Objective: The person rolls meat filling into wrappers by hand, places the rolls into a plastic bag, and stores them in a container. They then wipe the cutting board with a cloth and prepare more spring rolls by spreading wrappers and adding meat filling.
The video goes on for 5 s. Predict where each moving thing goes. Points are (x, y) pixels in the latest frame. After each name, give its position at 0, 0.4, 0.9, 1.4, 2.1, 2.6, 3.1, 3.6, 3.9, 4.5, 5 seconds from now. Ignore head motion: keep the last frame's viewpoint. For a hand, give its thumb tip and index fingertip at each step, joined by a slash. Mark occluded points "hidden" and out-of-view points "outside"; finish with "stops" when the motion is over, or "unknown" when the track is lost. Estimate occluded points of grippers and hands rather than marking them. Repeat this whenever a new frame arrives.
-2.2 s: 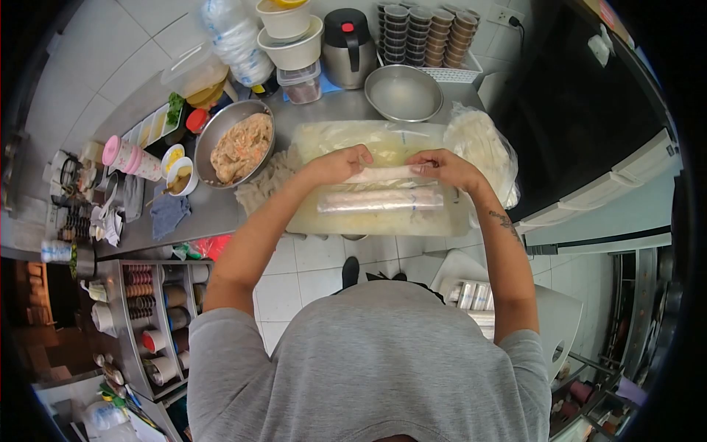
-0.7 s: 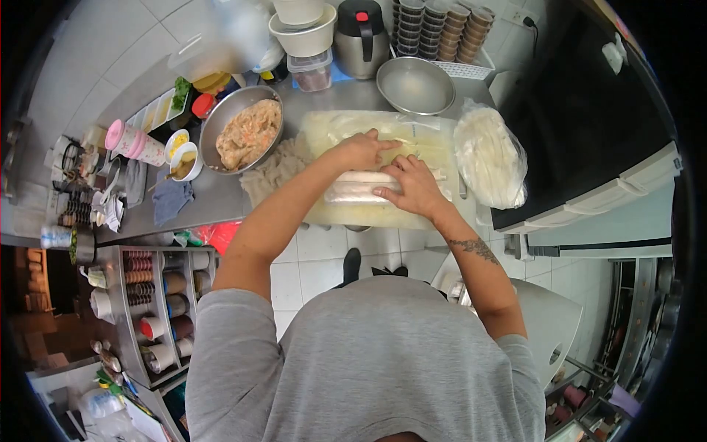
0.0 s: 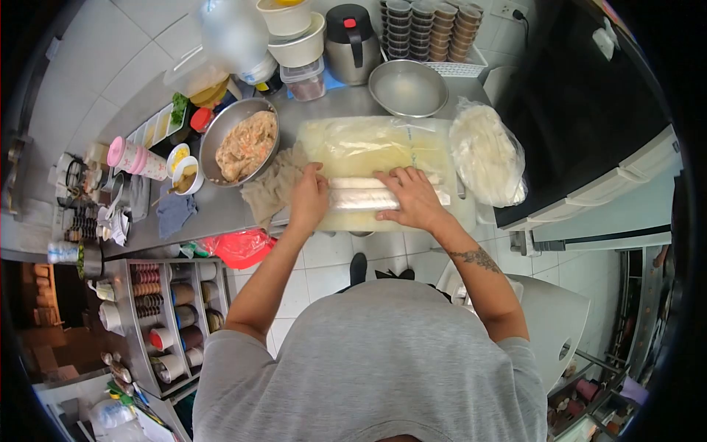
white spring roll: (365, 182) (364, 182) (368, 183) (371, 186) (384, 188) (371, 191) (380, 191) hidden hidden hidden hidden
clear plastic bag of spring rolls: (378, 198) (377, 198) (377, 199) (380, 201) (383, 202) (377, 204) (379, 206) (387, 176) (388, 177) (380, 177) (382, 172)
left hand: (318, 186)/(319, 167) (319, 189)/(318, 167) (351, 170)/(362, 155) (365, 197)/(367, 164) (364, 225)/(375, 183) (370, 170)/(383, 150) (354, 223)/(363, 186) (357, 187)/(363, 165) (358, 190)/(363, 165) (360, 204)/(364, 166) (360, 192)/(371, 158)
right hand: (381, 217)/(379, 176) (381, 218)/(377, 177) (380, 217)/(376, 177) (385, 220)/(379, 179) (401, 218)/(399, 181) (378, 221)/(382, 187) (401, 224)/(405, 182) (404, 164)/(411, 171) (406, 162)/(413, 167) (388, 184)/(396, 160) (398, 187)/(398, 157)

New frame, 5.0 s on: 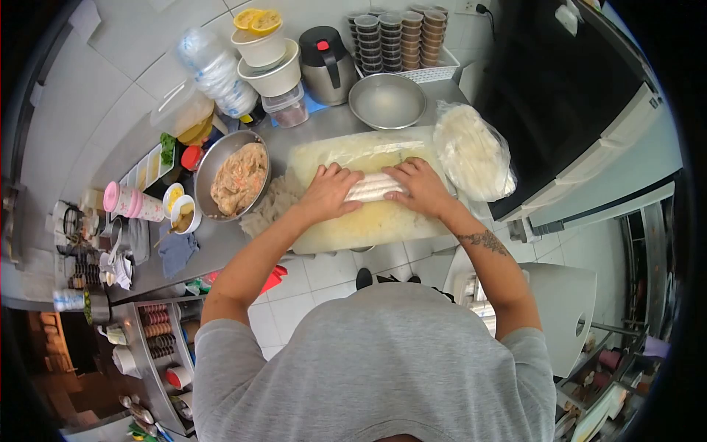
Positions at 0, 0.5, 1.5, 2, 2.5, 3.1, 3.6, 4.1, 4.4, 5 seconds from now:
clear plastic bag of spring rolls: (374, 187) (375, 185) (370, 159) (387, 182) (476, 256) (497, 292) stops
beige cloth: (270, 206) (270, 206) (270, 206) (270, 206) (270, 206) (270, 206) (270, 206) (270, 206) (270, 206) (254, 244)
left hand: (356, 209)/(361, 175) (362, 194)/(367, 170) (359, 160)/(364, 150) (384, 171)/(386, 163) (457, 277)/(467, 247) (498, 298)/(499, 288) (496, 296)/(497, 289) (491, 295)/(499, 284) (476, 315)/(478, 310) (271, 248)/(269, 239)
right hand: (391, 198)/(387, 170) (389, 204)/(383, 169) (401, 140)/(402, 139) (400, 170)/(388, 172) (477, 256)/(466, 244) (488, 334)/(482, 331) (473, 310)/(471, 314) (470, 314)/(473, 316) (467, 314)/(472, 309) (359, 306)/(361, 293)

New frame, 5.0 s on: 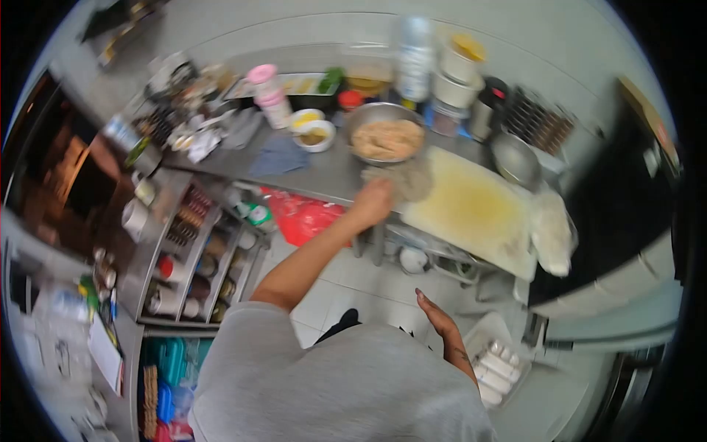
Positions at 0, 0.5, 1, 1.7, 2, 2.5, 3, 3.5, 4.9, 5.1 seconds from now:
beige cloth: (402, 180) (337, 248) (273, 242) (312, 233) (392, 235) (511, 381) (443, 427) (400, 397) (512, 400) (519, 399)
beige plastic drawer: (571, 308) (571, 308) (571, 308) (571, 308) (571, 308) (571, 308) (591, 297) (590, 291) (589, 326) (589, 326)
left hand: (389, 201)/(392, 194) (334, 200)/(326, 199) (287, 236)/(287, 231) (305, 220)/(314, 216) (402, 257)/(407, 255) (526, 354)/(530, 351) (567, 306)/(568, 308) (561, 303)/(562, 305) (554, 363)/(555, 358) (517, 393)/(521, 394)
right hand: (420, 294)/(418, 290) (338, 227)/(336, 223) (247, 245)/(245, 236) (312, 246)/(309, 235) (421, 239)/(408, 231) (538, 389)/(535, 378) (445, 437)/(446, 435) (397, 409)/(397, 407) (512, 420)/(519, 408) (531, 413)/(534, 397)

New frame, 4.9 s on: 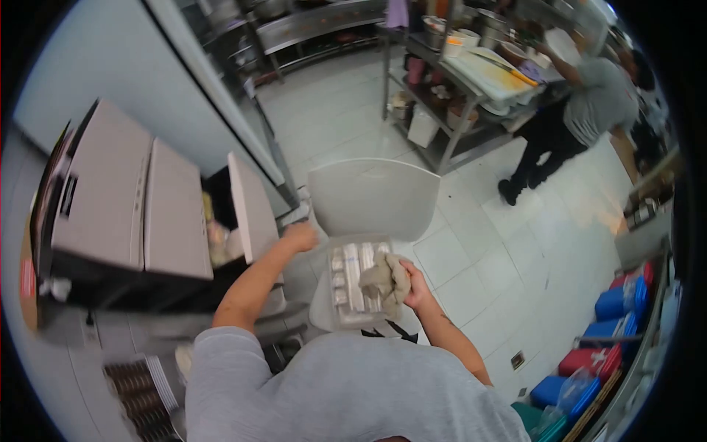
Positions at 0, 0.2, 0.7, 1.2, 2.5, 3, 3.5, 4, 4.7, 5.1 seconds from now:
beige cloth: (386, 281) (382, 281) (403, 300) (386, 294) (419, 322) (416, 313) (414, 312) (418, 308) (432, 315) (430, 314)
smartphone: hidden hidden hidden hidden hidden (220, 179) (228, 198) (228, 203) stops
left hand: (315, 242)/(310, 240) (379, 293)/(375, 282) (253, 211)/(236, 209) (237, 204)/(243, 207) (225, 192)/(211, 189) (234, 180)/(201, 180) (229, 196)/(212, 189) (222, 215)/(218, 209) (223, 219)/(217, 199) (219, 223)/(215, 200)
right hand: (404, 259)/(388, 260) (387, 253)/(368, 259) (410, 268)/(400, 275) (390, 266)/(382, 274) (434, 303)/(421, 307) (433, 290)/(418, 297) (431, 290)/(416, 296) (435, 287)/(420, 294) (450, 296)/(434, 302) (449, 294)/(432, 301)

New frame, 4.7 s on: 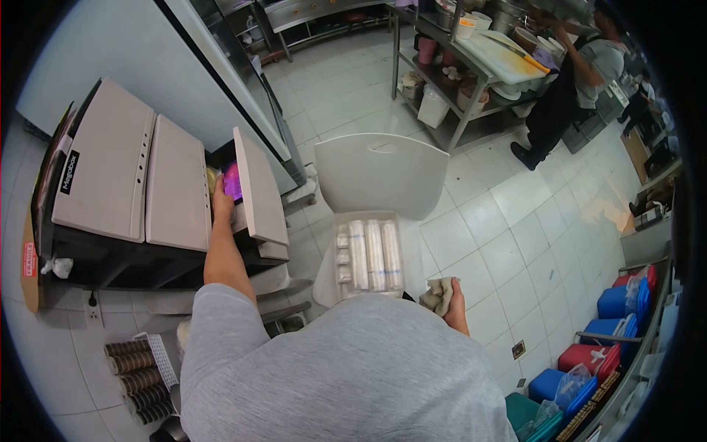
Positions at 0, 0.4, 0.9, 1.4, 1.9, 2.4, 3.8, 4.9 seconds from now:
beige cloth: (436, 296) (434, 295) (437, 297) (437, 300) (438, 302) (438, 302) (466, 309) (479, 319)
left hand: (227, 193)/(222, 174) (224, 197)/(219, 175) (223, 198)/(220, 174) (225, 186)/(215, 168) (220, 193)/(211, 170) (222, 188)/(216, 165) (223, 204)/(215, 191) (235, 233)/(239, 225)
right hand: (455, 278)/(439, 283) (454, 275)/(437, 282) (456, 276)/(442, 279) (455, 282)/(440, 285) (457, 284)/(443, 286) (458, 283)/(444, 286) (481, 293)/(467, 296) (490, 306)/(480, 310)

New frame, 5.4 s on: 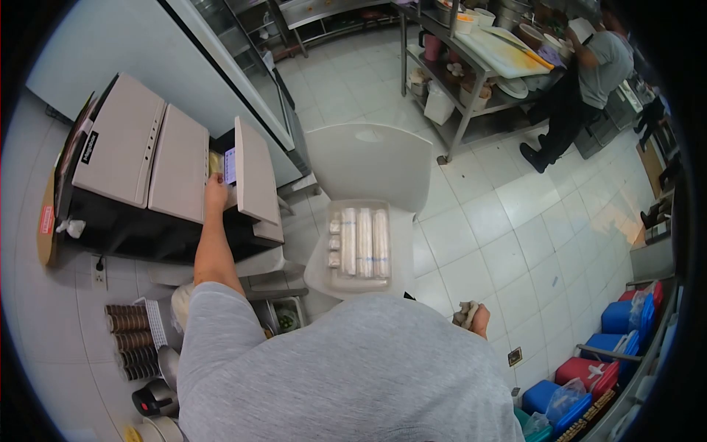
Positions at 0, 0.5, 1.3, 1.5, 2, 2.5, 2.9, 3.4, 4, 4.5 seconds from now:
beige cloth: (465, 315) (433, 300) (431, 299) (438, 305) stops
left hand: (220, 185)/(221, 172) (224, 160)/(223, 141) (221, 170)/(220, 162) (222, 178)/(221, 169) (222, 181)/(220, 168) (222, 184)/(222, 169) (225, 185)/(225, 168) stops
right hand: (476, 305)/(464, 306) (446, 288)/(435, 291) (442, 287)/(434, 292) (450, 293)/(440, 297) stops

